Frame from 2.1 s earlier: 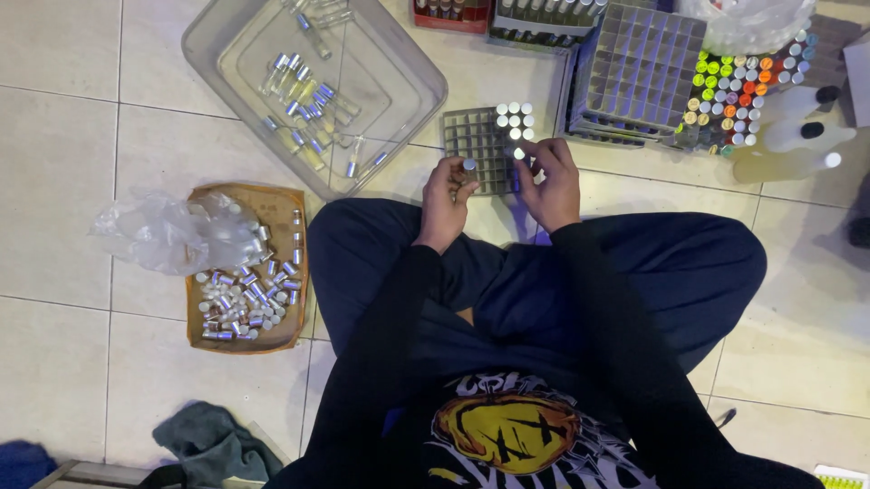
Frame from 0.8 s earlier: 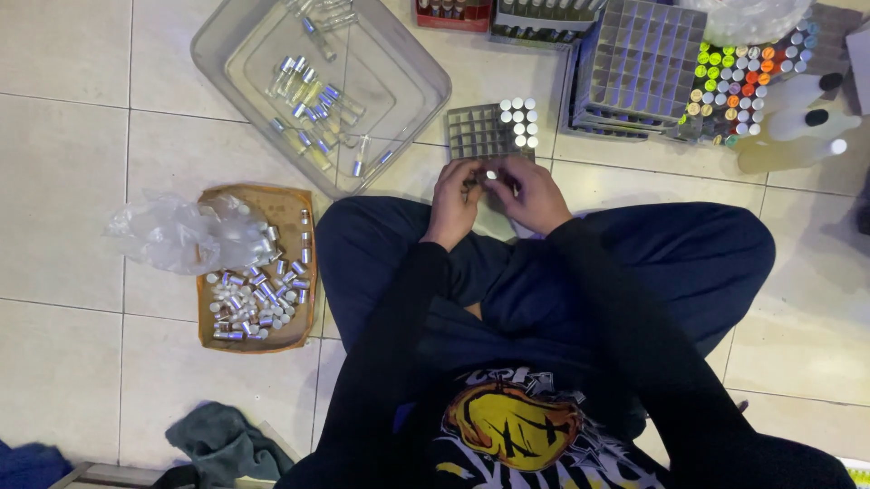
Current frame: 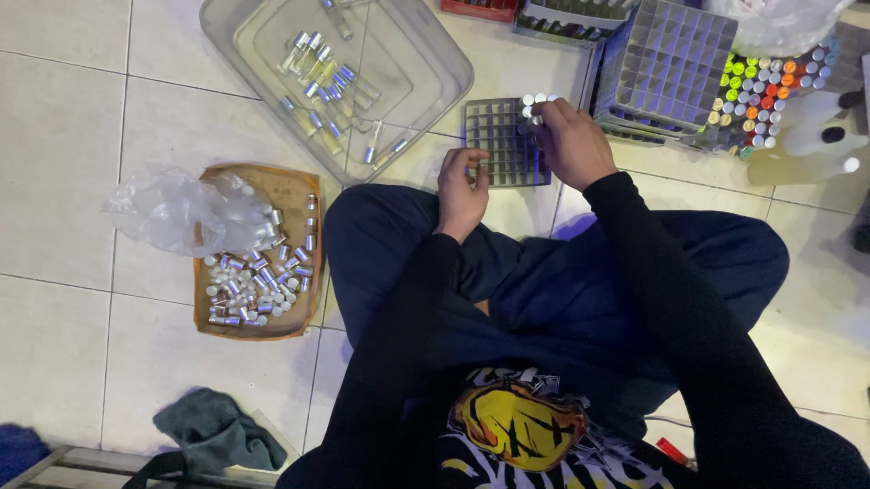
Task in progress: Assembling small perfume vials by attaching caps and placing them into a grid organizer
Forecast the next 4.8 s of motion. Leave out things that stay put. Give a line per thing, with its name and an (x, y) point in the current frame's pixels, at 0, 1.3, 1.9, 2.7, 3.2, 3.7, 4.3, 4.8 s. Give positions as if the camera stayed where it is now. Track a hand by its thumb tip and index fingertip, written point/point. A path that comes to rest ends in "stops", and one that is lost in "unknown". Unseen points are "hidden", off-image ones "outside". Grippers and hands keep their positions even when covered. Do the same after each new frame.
silver-capped glass vial: hidden hidden hidden (541, 112) (527, 135) stops
silver-capped glass vial: hidden hidden hidden (439, 138) (449, 146) (461, 150) (561, 144) (562, 149)
left hand: (482, 170)/(486, 156) (365, 134)/(358, 123) (374, 152)/(368, 140) (457, 140)/(449, 122) (464, 148)/(459, 131) (478, 155)/(471, 138) (565, 163)/(562, 137) (478, 166)/(480, 153)
right hand: (539, 129)/(534, 115) (418, 99)/(408, 96) (376, 100)/(383, 100) (553, 111)/(551, 88) (536, 142)/(532, 132) (532, 144)/(527, 138) (556, 163)/(558, 132) (555, 161)/(559, 144)

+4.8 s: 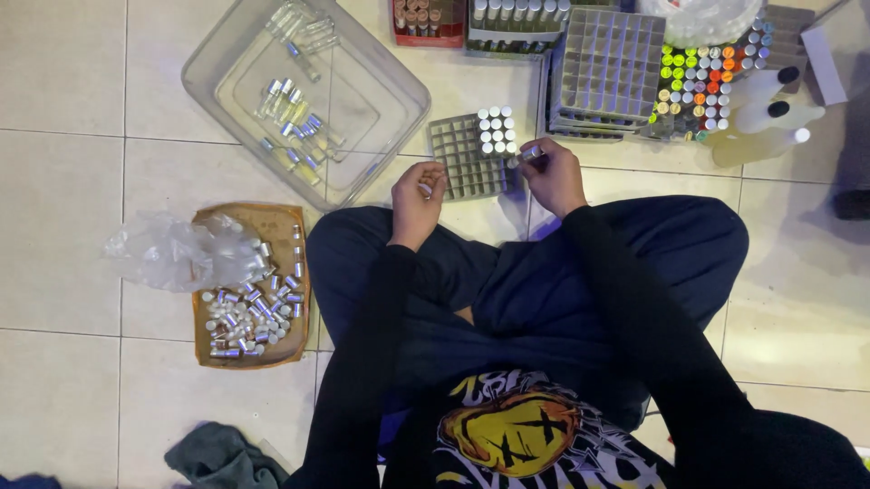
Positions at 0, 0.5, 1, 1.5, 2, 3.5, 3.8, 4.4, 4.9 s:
bunch of capped glass vials: hidden hidden hidden hidden (294, 138) (305, 134) (288, 134) (303, 155) (309, 155)
left hand: (444, 180)/(444, 168) (447, 182)/(447, 172) (443, 182)/(444, 172) (315, 151)/(310, 138) (325, 152)/(295, 137) (305, 121)/(309, 134) (286, 115)/(302, 122) (276, 131)/(290, 136) (298, 131)/(308, 126)
right hand: (520, 168)/(521, 152) (515, 167)/(515, 152) (518, 169)/(519, 158) (379, 121)/(374, 109) (325, 135)/(329, 122) (317, 146)/(304, 140) (300, 153)/(292, 129) (318, 95)/(300, 87) (326, 140)/(304, 110)

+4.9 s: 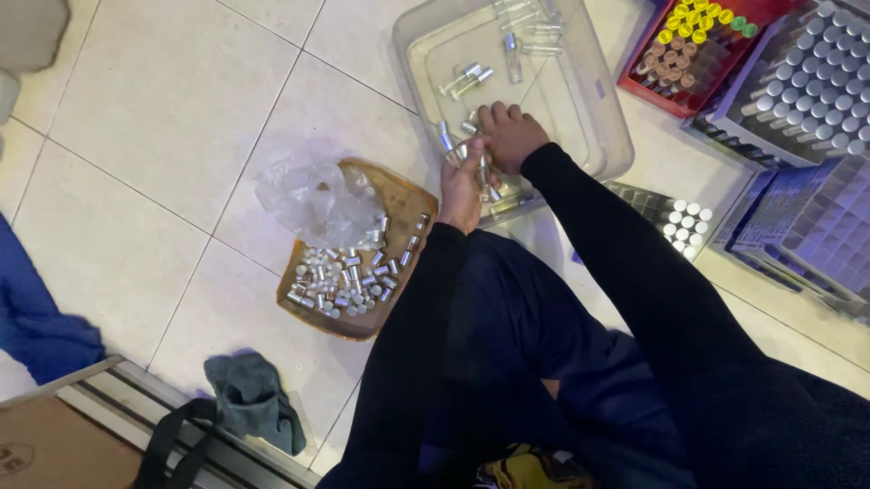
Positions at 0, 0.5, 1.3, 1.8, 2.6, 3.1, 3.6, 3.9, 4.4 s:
bunch of capped glass vials: (476, 168) (500, 190) (603, 289) (572, 256) (568, 255) (567, 253) (574, 257) (579, 262) (580, 264)
silver-capped glass vial: hidden (602, 178) (648, 318) (696, 269) (679, 269) (666, 274) (675, 271) hidden hidden
silver-capped glass vial: hidden hidden hidden (608, 235) (604, 230) (606, 232) (613, 244) (632, 271) (688, 273)
left hand: (479, 141)/(489, 140) (535, 178)/(534, 168) (617, 306)/(620, 295) (597, 247)/(595, 246) (596, 242)/(598, 240) (596, 245)/(593, 239) (602, 254)/(599, 246) (607, 265)/(603, 254) (609, 264)/(607, 255)
right hand: (486, 151)/(481, 112) (593, 200)/(593, 184) (630, 328)/(634, 320) (707, 280)/(705, 267) (677, 276)/(683, 268) (674, 275)/(665, 272) (674, 286)/(676, 267) (651, 305)/(684, 274) (703, 279)/(714, 265)

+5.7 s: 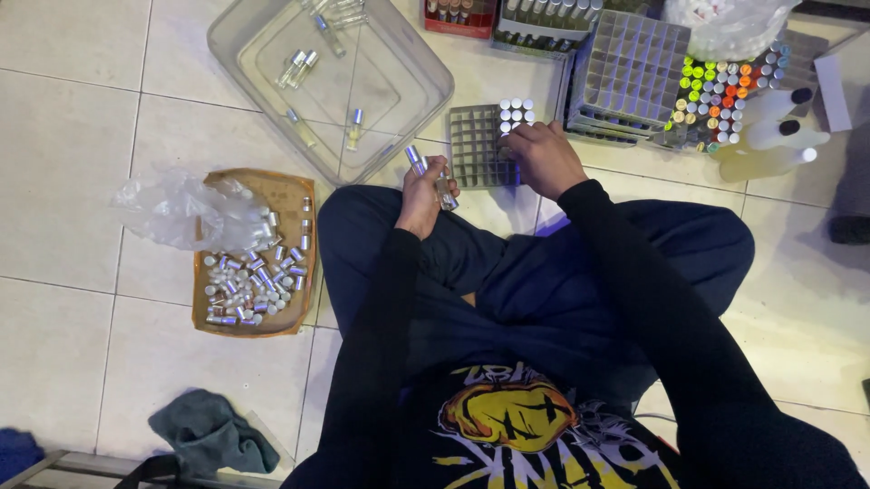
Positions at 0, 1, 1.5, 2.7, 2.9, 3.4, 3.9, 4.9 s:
bunch of capped glass vials: (431, 178) (433, 179) (434, 178) (446, 178) (451, 177) (443, 177) (443, 177) (459, 173)
silver-capped glass vial: hidden hidden hidden (469, 175) (493, 184) (567, 157) (542, 158) (536, 162)
left hand: (443, 158)/(445, 162) (448, 161)/(449, 162) (449, 161)/(448, 162) (467, 174)/(468, 161) (470, 180)/(471, 167) (462, 173)/(463, 161) (461, 166)/(462, 162) (487, 174)/(481, 161)
right hand: (508, 153)/(506, 150) (521, 150)/(518, 137) (515, 158)/(509, 146) (467, 194)/(468, 166) (508, 198)/(498, 165) (550, 164)/(562, 149) (531, 168)/(540, 152) (500, 193)/(516, 181)

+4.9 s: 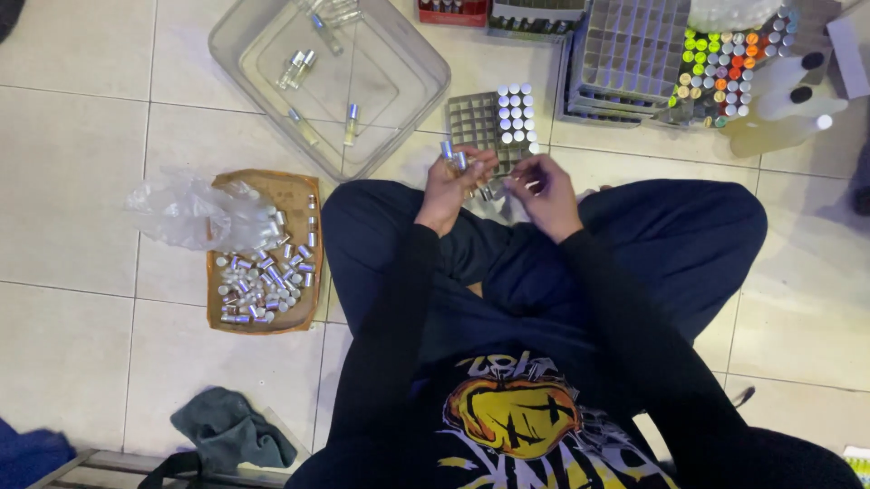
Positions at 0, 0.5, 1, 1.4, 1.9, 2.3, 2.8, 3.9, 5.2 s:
silver-capped glass vial: (492, 189) (509, 189) (540, 143) (521, 151) (522, 153) (523, 151) hidden hidden (522, 144)
silver-capped glass vial: hidden hidden (464, 166) (472, 164) (478, 163) (481, 168) (485, 167) (508, 147) (506, 149)
silver-capped glass vial: hidden hidden (447, 160) (451, 163) (448, 163) (445, 162) (455, 162) (467, 159) (549, 156)
left hand: (485, 163)/(479, 150) (468, 155)/(468, 146) (472, 163)/(475, 149) (478, 167)/(477, 148) (473, 164)/(473, 158) (464, 156)/(473, 158) (474, 158)/(477, 164) stops
right hand: (500, 181)/(515, 168) (511, 182)/(521, 152) (543, 149)/(548, 135) (533, 156)/(528, 149) (530, 159)/(528, 147) (526, 157)/(525, 144) (490, 172)/(489, 146) (509, 155)/(506, 146) (557, 162)/(554, 144)

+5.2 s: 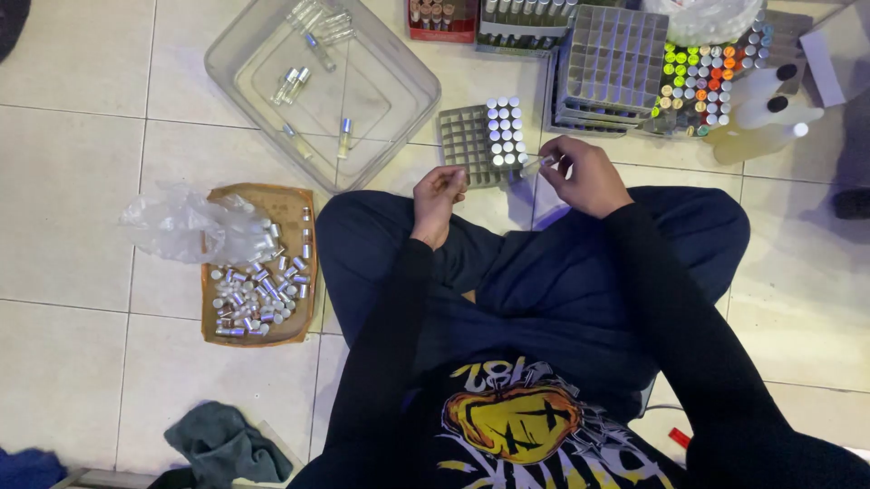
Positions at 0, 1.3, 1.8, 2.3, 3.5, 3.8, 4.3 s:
silver-capped glass vial: (538, 166) (522, 170) hidden hidden hidden hidden (511, 150)
handful of capped glass vials: hidden hidden hidden (297, 98) (286, 105) (299, 119) (304, 107)
handful of capped glass vials: hidden hidden hidden (317, 42) (363, 148) (390, 91) (542, 128)
left hand: (463, 172)/(462, 169) (449, 170)/(448, 160) (364, 129)/(343, 118) (325, 111)/(314, 98) (301, 112)/(301, 113) (312, 131)/(312, 133) (305, 120)/(301, 116)
right hand: (546, 171)/(543, 155) (524, 183)/(527, 163) (429, 98)/(430, 87) (318, 65)/(322, 46) (376, 157)/(374, 151) (382, 110)/(385, 99) (528, 148)/(526, 129)

